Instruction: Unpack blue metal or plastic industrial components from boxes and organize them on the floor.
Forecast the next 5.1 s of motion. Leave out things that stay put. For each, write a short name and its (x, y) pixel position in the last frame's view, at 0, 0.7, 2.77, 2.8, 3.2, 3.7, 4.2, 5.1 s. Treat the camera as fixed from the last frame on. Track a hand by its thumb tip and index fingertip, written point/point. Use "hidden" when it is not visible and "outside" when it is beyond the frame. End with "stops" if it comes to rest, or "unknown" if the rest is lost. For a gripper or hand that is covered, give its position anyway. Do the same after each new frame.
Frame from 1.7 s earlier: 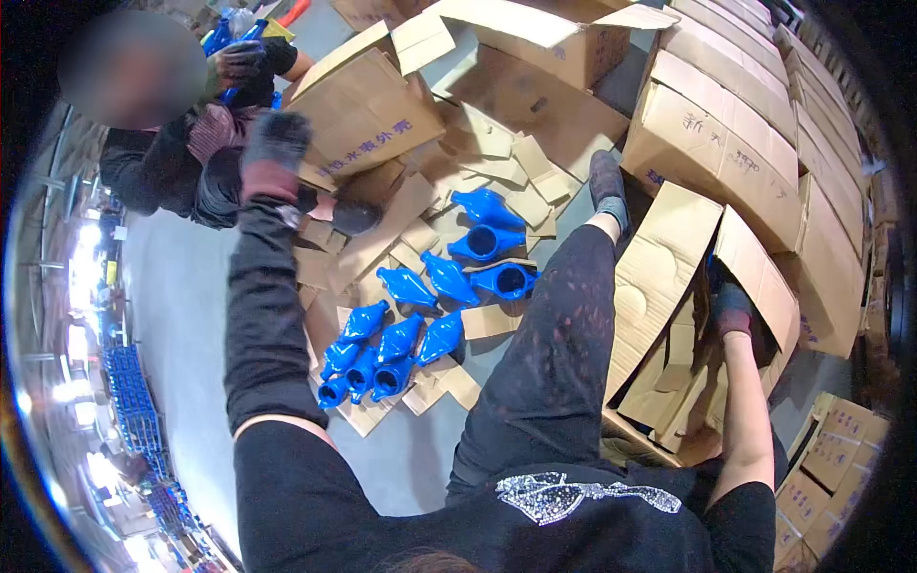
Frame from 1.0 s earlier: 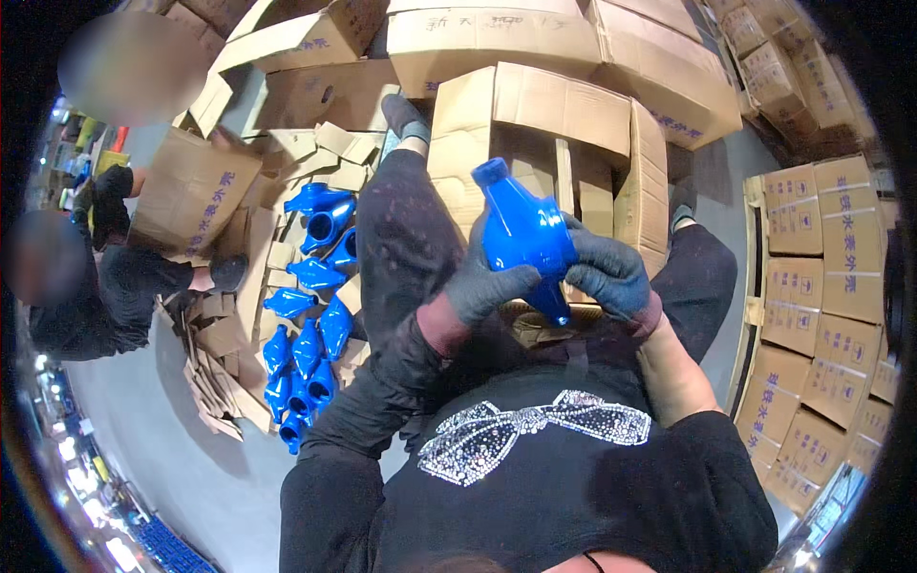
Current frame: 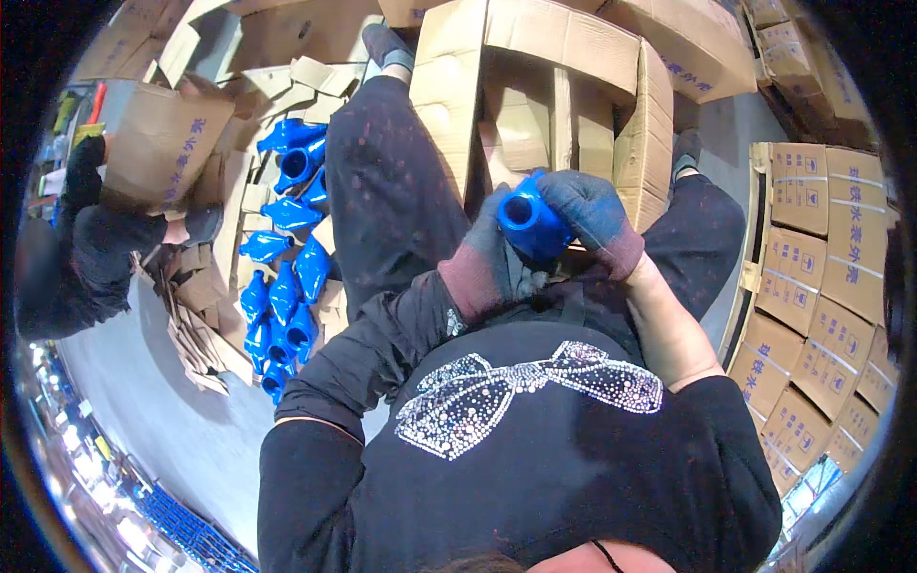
blue valve housing: (534, 219) (536, 224) (261, 177) stops
blue valve housing: hidden hidden hidden hidden (583, 151) (549, 202) (541, 185) (533, 160)
left hand: (506, 188)/(557, 199) (507, 188)/(562, 209) (249, 159)/(270, 142) (253, 141)/(276, 122) (584, 212)/(549, 114) (549, 244)/(535, 161) (552, 229)/(532, 151) (509, 154)/(549, 215)
right hand: (545, 185)/(535, 192) (545, 200)/(537, 199) (615, 103)/(613, 92) (619, 109)/(617, 98) (596, 214)/(583, 188) (573, 249)/(553, 219) (558, 230)/(547, 216) (570, 151)/(561, 158)

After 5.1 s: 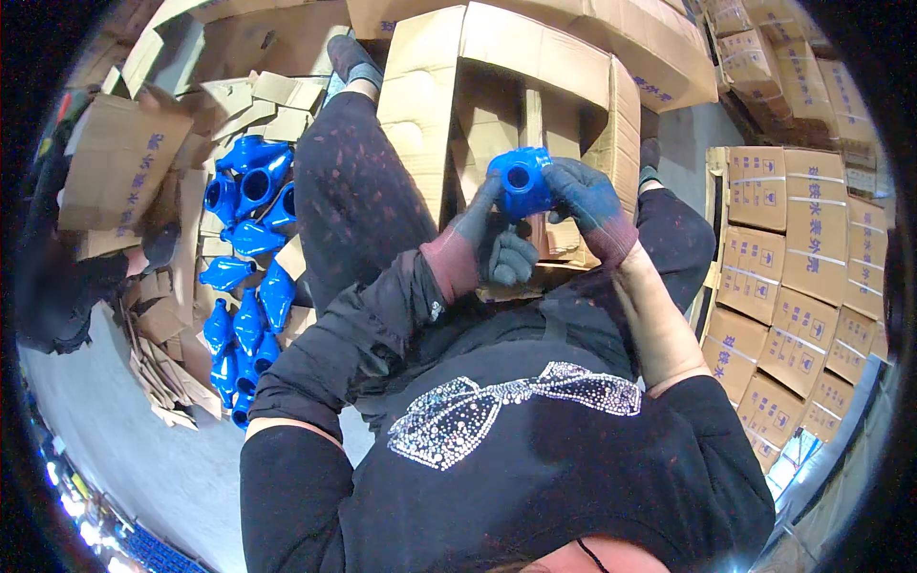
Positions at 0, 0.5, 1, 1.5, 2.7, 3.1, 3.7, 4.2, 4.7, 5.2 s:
blue valve housing: (521, 182) (445, 131) (223, 210) (173, 240) (268, 220) (268, 220) hidden hidden hidden hidden
bunch of cardboard dividers: (480, 150) (480, 150) (480, 150) (480, 150) (468, 195) (463, 192) (515, 173) (387, 129) (263, 71) (263, 71)
blue valve housing: hidden hidden hidden hidden hidden hidden hidden (495, 230) (495, 230) (472, 218)
left hand: (488, 173)/(527, 233) (459, 149)/(517, 178) (267, 239)/(275, 243) (182, 228)/(186, 222) (454, 179)/(450, 168) (443, 191)/(436, 173) (452, 189)/(460, 165) (326, 98)/(344, 81) (281, 73)/(295, 57) (371, 57)/(389, 54)
right hand: (551, 170)/(538, 175) (512, 168)/(499, 146) (483, 120)/(468, 93) (487, 140)/(508, 115) (549, 130)/(538, 127) (537, 158)/(570, 141) (508, 167)/(504, 138) (554, 127)/(551, 104) (500, 165)/(495, 152) (482, 222)/(482, 203)

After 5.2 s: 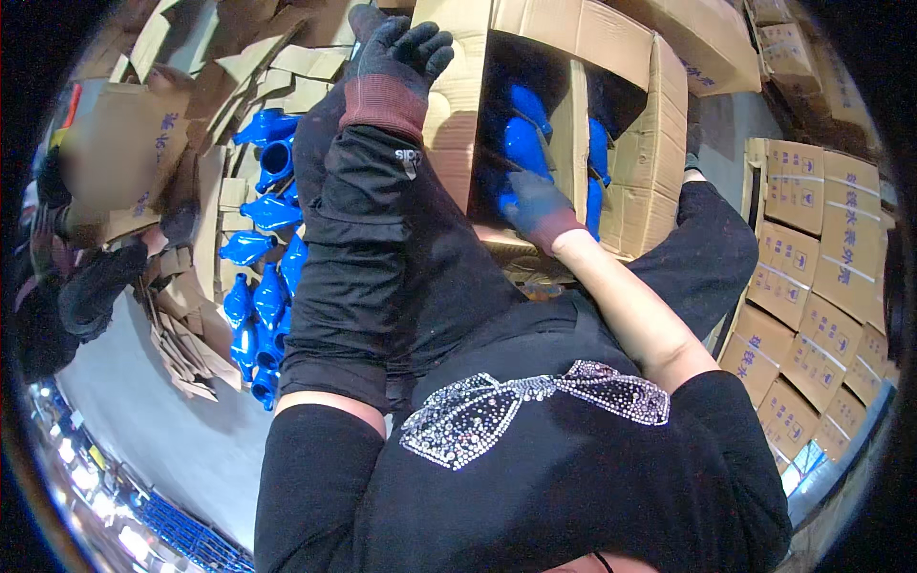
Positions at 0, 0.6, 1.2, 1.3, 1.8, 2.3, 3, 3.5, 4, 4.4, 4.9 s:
blue valve housing: (504, 198) (494, 189) (657, 174) (645, 177) (617, 157) (606, 160) (613, 160) (572, 116) (242, 136) (281, 163) (259, 86)
left hand: (393, 25)/(414, 22) (414, 38)/(425, 36) (610, 194)/(641, 135) (623, 204)/(650, 148) (623, 191)/(622, 138) (611, 170)/(605, 122) (623, 191)/(619, 140) (586, 106)/(568, 87) (196, 185)/(214, 147) (252, 178)/(266, 161) (235, 108)/(258, 93)
right hand: (514, 201)/(515, 181) (492, 185)/(497, 172) (671, 171)/(641, 143) (647, 171)/(623, 147) (617, 158)/(588, 136) (563, 166)/(565, 140) (610, 164)/(584, 140) (611, 146)/(579, 122) (532, 133)/(511, 128) (491, 133)/(491, 111) (500, 139)/(505, 132)

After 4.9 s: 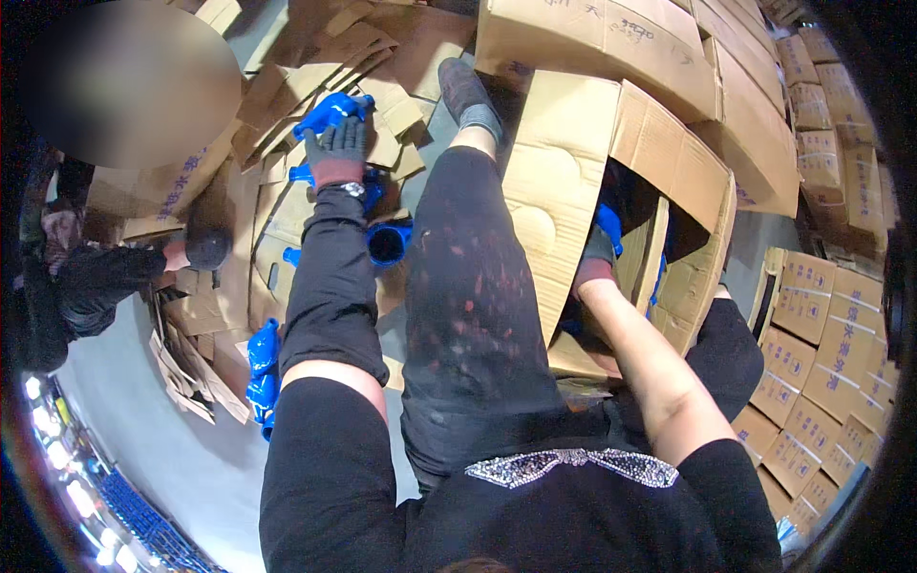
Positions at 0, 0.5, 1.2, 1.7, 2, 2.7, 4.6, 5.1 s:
blue valve housing: (332, 115) (342, 120) (367, 135) stops
blue valve housing: hidden (604, 274) (658, 350) (637, 339) (639, 350) (663, 297) (367, 224) (342, 347)
blue valve housing: (604, 218) (604, 218) (604, 218) (604, 218) (604, 218) hidden (686, 231) (697, 292)
left hand: (303, 134)/(329, 123) (346, 128)/(401, 100) (676, 384)/(694, 345) (655, 368)/(665, 326) (654, 377)/(669, 342) (609, 285)/(624, 281) (396, 236)/(381, 240) (533, 225)/(539, 182)
right hand: (568, 242)/(571, 233) (621, 254)/(627, 235) (643, 332)/(631, 312) (625, 344)/(623, 315) (608, 358)/(613, 332) (729, 304)/(719, 277) (667, 218)/(675, 204) (693, 325)/(714, 284)

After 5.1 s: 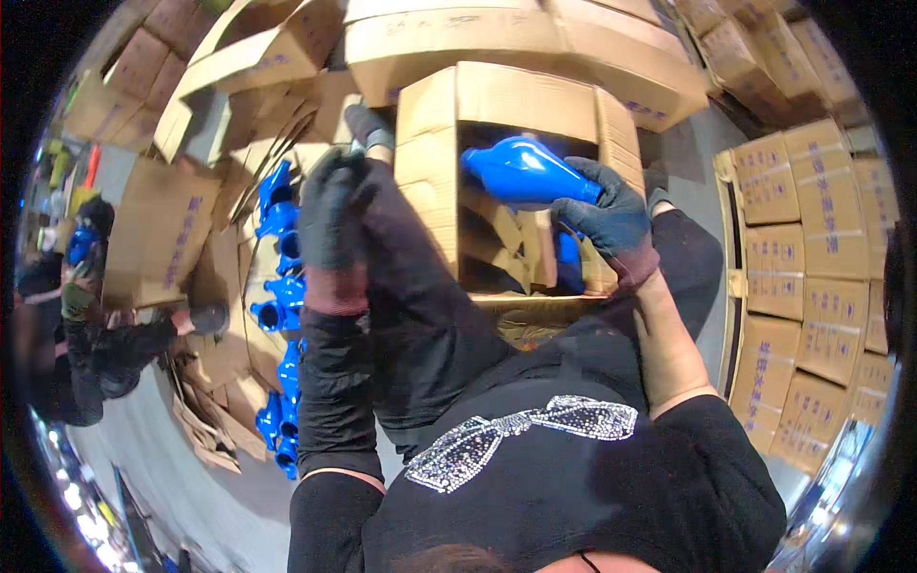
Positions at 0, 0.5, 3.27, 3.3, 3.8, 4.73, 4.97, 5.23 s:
blue valve housing: (527, 172) (523, 254) (243, 229) (240, 230) (257, 272) stops
blue valve housing: hidden hidden hidden hidden hidden (475, 217) (449, 183) (417, 187)
cardboard strip: hidden hidden hidden hidden hidden (561, 185) (404, 93) (321, 113)
left hand: (338, 173)/(349, 152) (510, 220)/(539, 221) (244, 237)/(260, 227) (240, 233)/(257, 222) (410, 113)/(434, 110) (430, 172)/(471, 171) (464, 175)/(464, 156) (419, 172)/(425, 152)
right hand: (560, 208)/(567, 167) (537, 272)/(541, 237) (501, 160)/(515, 158) (495, 157)/(509, 153) (484, 167)/(485, 173) (569, 176)/(556, 159) (438, 76)/(407, 60) (368, 112)/(340, 97)

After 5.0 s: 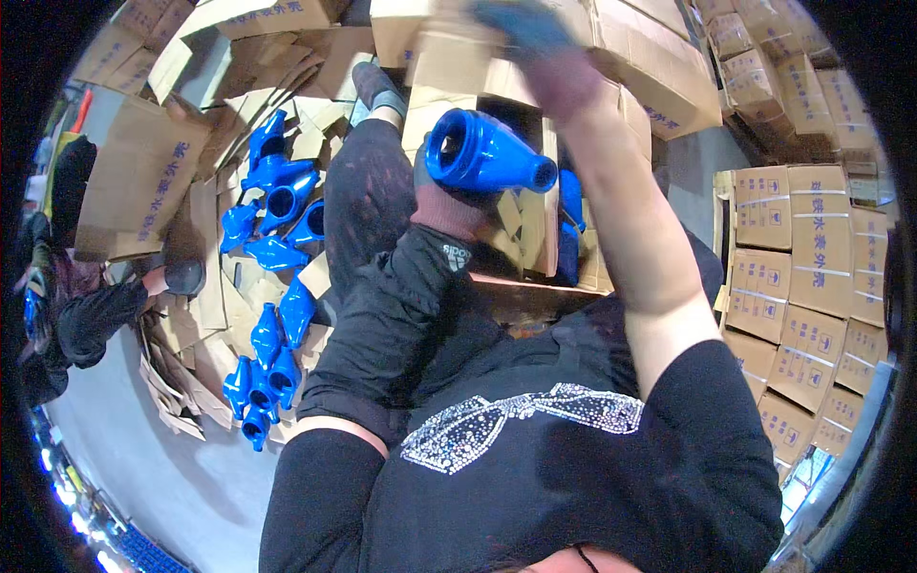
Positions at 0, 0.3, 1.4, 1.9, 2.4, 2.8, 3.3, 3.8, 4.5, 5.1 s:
blue valve housing: (484, 153) (453, 150) (442, 150) (298, 231) (230, 294) (234, 293) (239, 292) stops
cardboard strip: (456, 50) (362, 51) hidden hidden hidden hidden hidden hidden hidden hidden
blue valve housing: (567, 255) (567, 255) (567, 255) (567, 255) (567, 255) (567, 255) (571, 244) (555, 250) (576, 208) (537, 185)
left hand: (497, 148)/(498, 128) (452, 135)/(461, 116) (499, 149)/(501, 121) (279, 238)/(337, 184) (249, 294)/(240, 272) (223, 252)/(237, 242) (344, 76)/(377, 57) (465, 133)/(479, 132) (519, 147)/(549, 166) (489, 148)/(516, 159)
right hand: (496, 41)/(469, 17) (419, 59)/(387, 39) (435, 157)/(438, 119) (380, 272)/(340, 241) (578, 182)/(579, 169) (576, 200)/(580, 189) (564, 254)/(569, 247) (540, 253)/(549, 226) (585, 256)/(601, 194) (582, 194)/(590, 168)

